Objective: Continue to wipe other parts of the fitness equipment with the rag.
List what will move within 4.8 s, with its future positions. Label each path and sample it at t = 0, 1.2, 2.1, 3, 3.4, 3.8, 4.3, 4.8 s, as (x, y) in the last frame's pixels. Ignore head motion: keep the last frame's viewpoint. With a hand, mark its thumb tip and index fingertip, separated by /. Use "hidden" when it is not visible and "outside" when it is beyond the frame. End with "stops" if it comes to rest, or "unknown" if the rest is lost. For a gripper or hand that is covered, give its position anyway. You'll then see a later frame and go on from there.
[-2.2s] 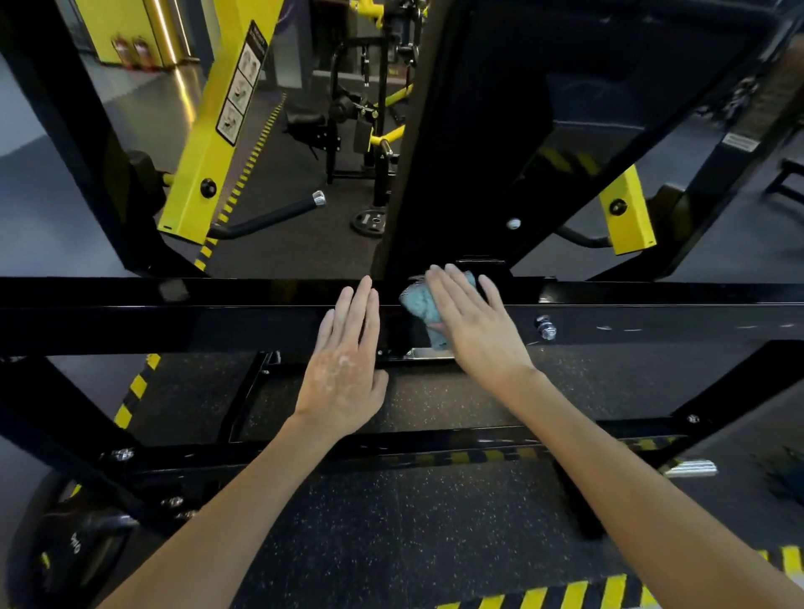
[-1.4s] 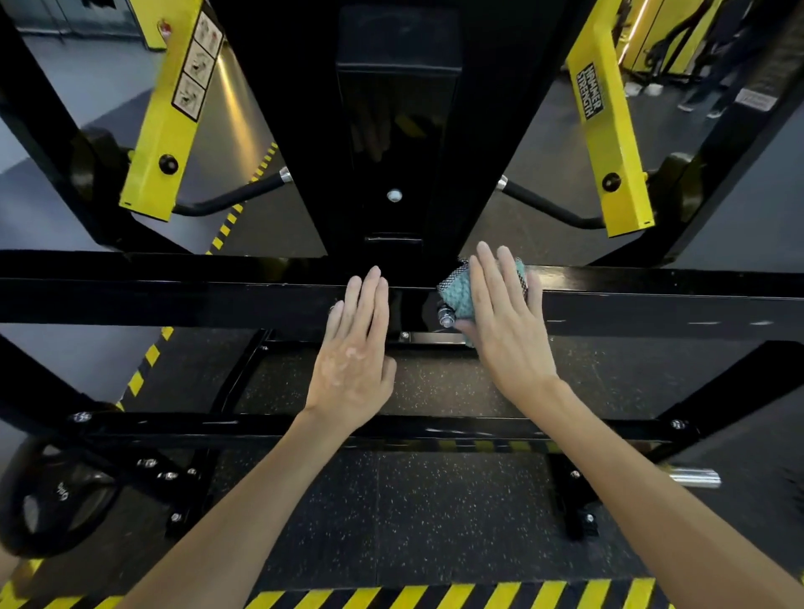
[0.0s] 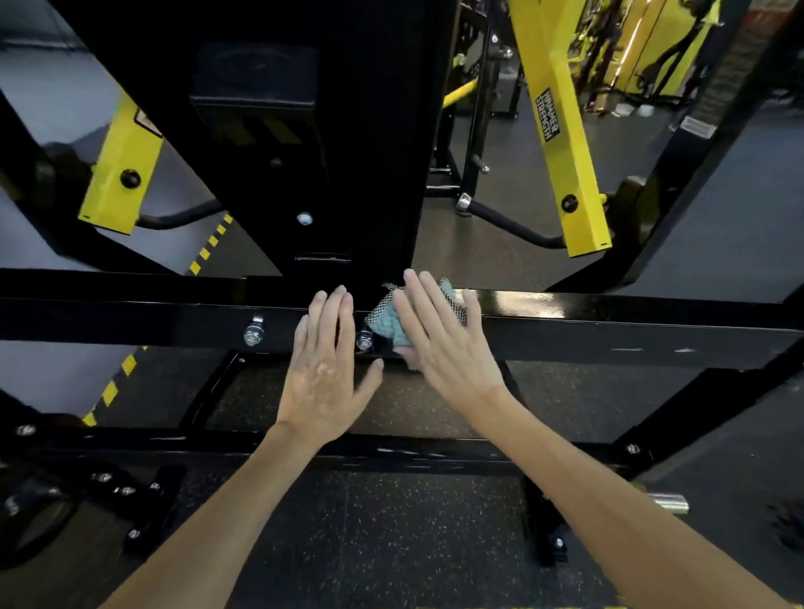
teal cleaning rag: (408, 314) (402, 322) (532, 332) (656, 332) (563, 327) (692, 334) (559, 330) (758, 337)
left hand: (374, 353)/(340, 296) (371, 372)/(340, 296) (400, 374)/(383, 297) (488, 369)/(469, 300) (515, 370)/(498, 303) (511, 363)/(498, 304) (521, 369)/(502, 302) (593, 363)/(574, 301)
right hand: (398, 342)/(404, 285) (396, 344)/(392, 292) (526, 345)/(531, 293) (645, 345)/(664, 295) (553, 344)/(569, 292) (690, 371)/(708, 303) (552, 349)/(563, 292) (743, 357)/(774, 306)

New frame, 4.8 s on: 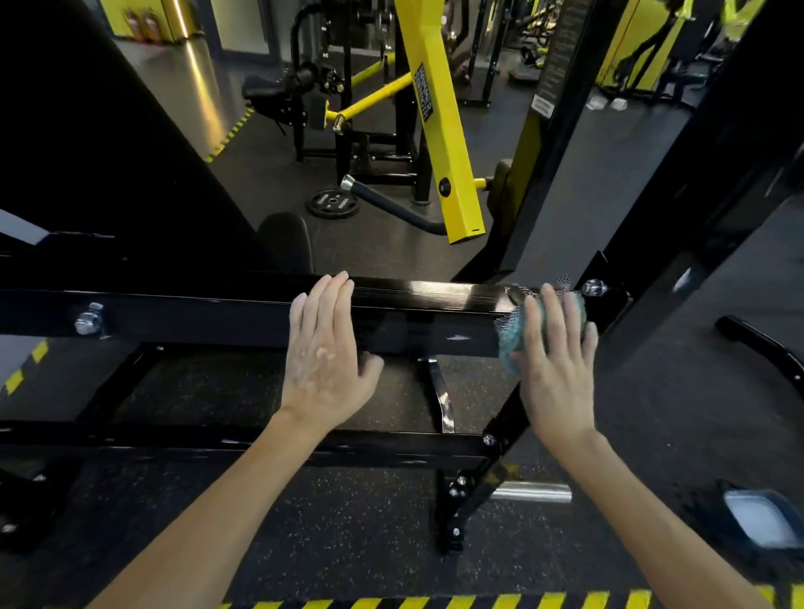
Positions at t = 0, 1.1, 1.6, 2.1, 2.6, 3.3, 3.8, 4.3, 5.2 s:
teal cleaning rag: (535, 326) (437, 321) (419, 322) (548, 323) (378, 317) (364, 316) (521, 304) outside hidden
left hand: (365, 353)/(342, 285) (360, 358)/(365, 288) (366, 360)/(364, 287) (367, 360)/(363, 289) (320, 351)/(298, 279) (300, 363)/(298, 287) (434, 313)/(443, 278) (769, 155)/outside unknown
right hand: (529, 348)/(541, 292) (459, 340)/(435, 288) (419, 345)/(413, 284) (587, 352)/(548, 298) (386, 340)/(374, 284) (382, 328)/(356, 289) (524, 302)/(509, 275) outside unknown

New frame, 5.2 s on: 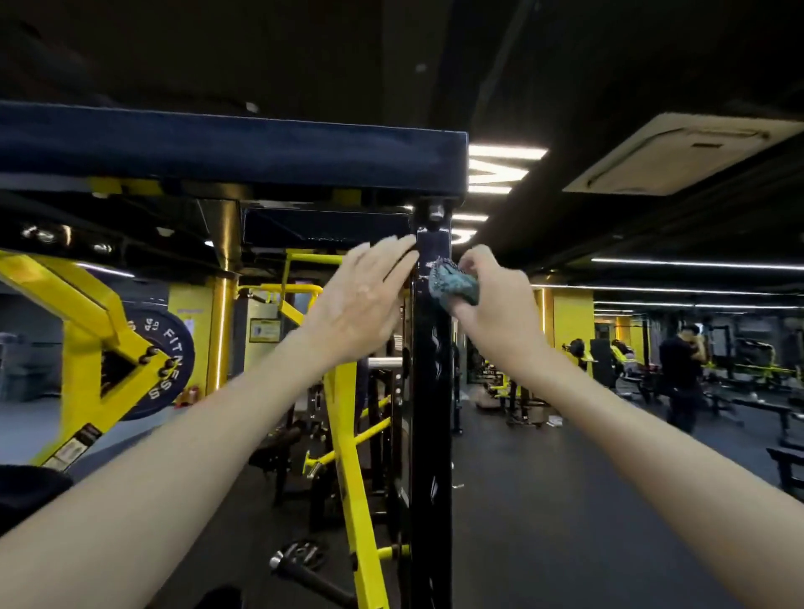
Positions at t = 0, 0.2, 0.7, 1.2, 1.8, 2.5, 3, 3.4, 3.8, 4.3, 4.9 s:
teal cleaning rag: (451, 284) (433, 242) (438, 312) (435, 332) (439, 343) (442, 324) (434, 382) (440, 429) (440, 367) (440, 382) (440, 420)
left hand: (394, 299)/(408, 254) (391, 236)/(409, 179) (383, 231)/(401, 171) (383, 235)/(402, 172) (377, 237)/(402, 176) (391, 311)/(429, 272) (389, 318)/(425, 274) (391, 322)/(425, 274) (393, 333)/(429, 288) (394, 344)/(433, 302) (390, 376)/(435, 337)
right hand: (450, 295)/(458, 273) (454, 242)/(449, 231) (446, 334)/(435, 303) (445, 358)/(426, 323) (455, 382)/(433, 334) (456, 360)/(437, 315) (453, 408)/(427, 374) (456, 450)/(434, 418) (449, 398)/(435, 357) (455, 414)/(436, 370) (453, 450)/(434, 408)

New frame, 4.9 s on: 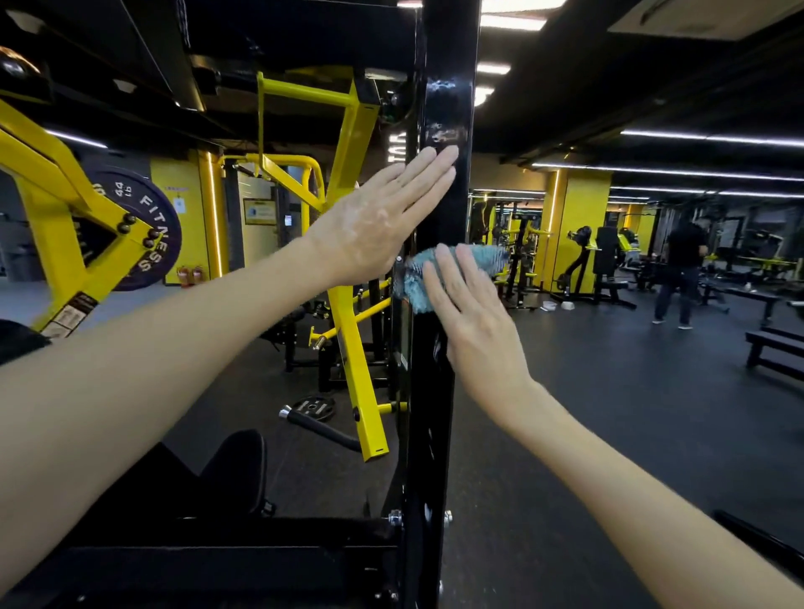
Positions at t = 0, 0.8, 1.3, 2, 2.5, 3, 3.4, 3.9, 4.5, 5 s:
teal cleaning rag: (448, 274) (441, 423) (443, 373) (440, 429) (438, 458) (440, 452) (444, 403) (447, 416) (439, 449) (439, 465)
left hand: (389, 221)/(449, 166) (385, 278)/(443, 233) (387, 286)/(444, 243) (383, 329)/(448, 300) (384, 331)/(445, 301) (385, 336)/(446, 303) (389, 351)/(445, 321) (384, 392)/(443, 366) (383, 421)/(439, 402) (384, 444)/(439, 425)
right hand: (462, 307)/(442, 261) (456, 437)/(431, 409) (451, 387)/(437, 366) (449, 443)/(428, 426) (440, 474)/(424, 454) (448, 463)/(430, 448) (460, 421)/(439, 397) (455, 436)/(438, 410) (452, 464)/(434, 443) (443, 480)/(432, 458)

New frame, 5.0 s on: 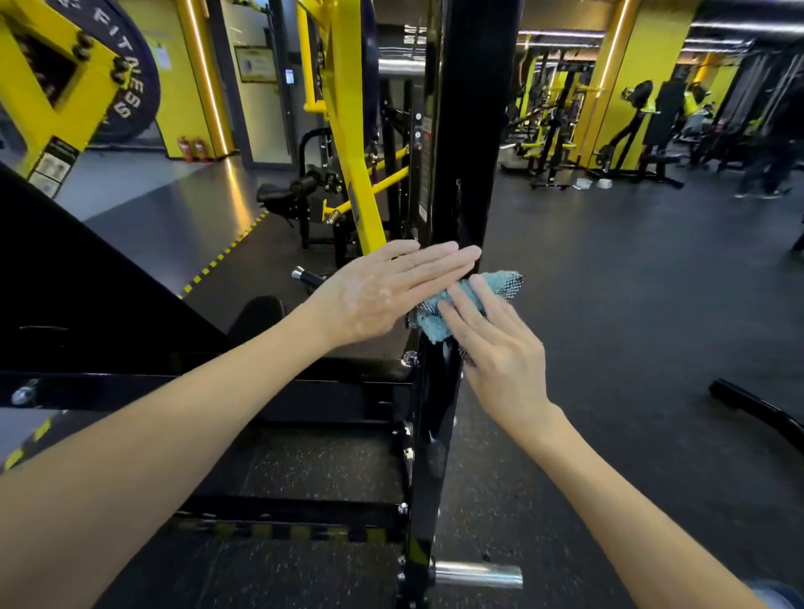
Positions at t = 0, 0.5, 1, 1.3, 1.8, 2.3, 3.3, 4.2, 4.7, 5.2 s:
teal cleaning rag: (462, 303) (463, 317) (483, 304) (450, 376) (439, 389) (443, 414) (436, 444) (435, 415) (434, 422) (436, 435)
left hand: (398, 278)/(466, 255) (404, 285)/(466, 261) (393, 316)/(452, 294) (397, 317)/(455, 297) (393, 306)/(454, 281) (405, 336)/(459, 322) (405, 409)/(434, 387) (398, 434)/(407, 394) (388, 428)/(402, 397) (380, 430)/(392, 405)
right hand: (466, 319)/(455, 295) (479, 327)/(453, 309) (486, 317)/(472, 305) (461, 377)/(450, 366) (439, 397)/(425, 384) (453, 415)/(436, 398) (442, 448)/(430, 436) (445, 427)/(431, 412) (447, 435)/(430, 421) (441, 447)/(429, 433)

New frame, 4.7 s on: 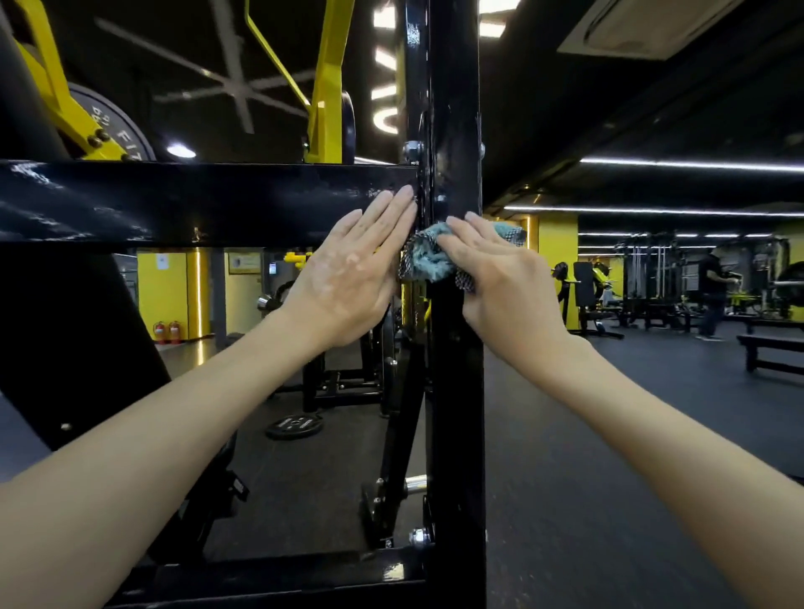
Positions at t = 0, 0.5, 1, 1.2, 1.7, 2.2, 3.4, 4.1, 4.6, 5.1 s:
teal cleaning rag: (455, 251) (459, 287) (460, 412) (463, 498) (460, 434) (459, 503) (382, 580) (366, 586) (355, 586) (365, 562)
left hand: (388, 265)/(406, 204) (374, 286)/(392, 224) (393, 554)/(388, 494) outside/(377, 556) outside/(377, 556) outside/(373, 549) outside outside/(333, 593) outside/(333, 569) outside/(326, 556)
right hand: (476, 286)/(449, 239) (469, 326)/(449, 276) (479, 458)/(450, 402) (473, 537)/(452, 489) (481, 479)/(452, 430) (488, 541)/(454, 495) outside outside/(353, 588) outside/(342, 594) outside/(337, 572)

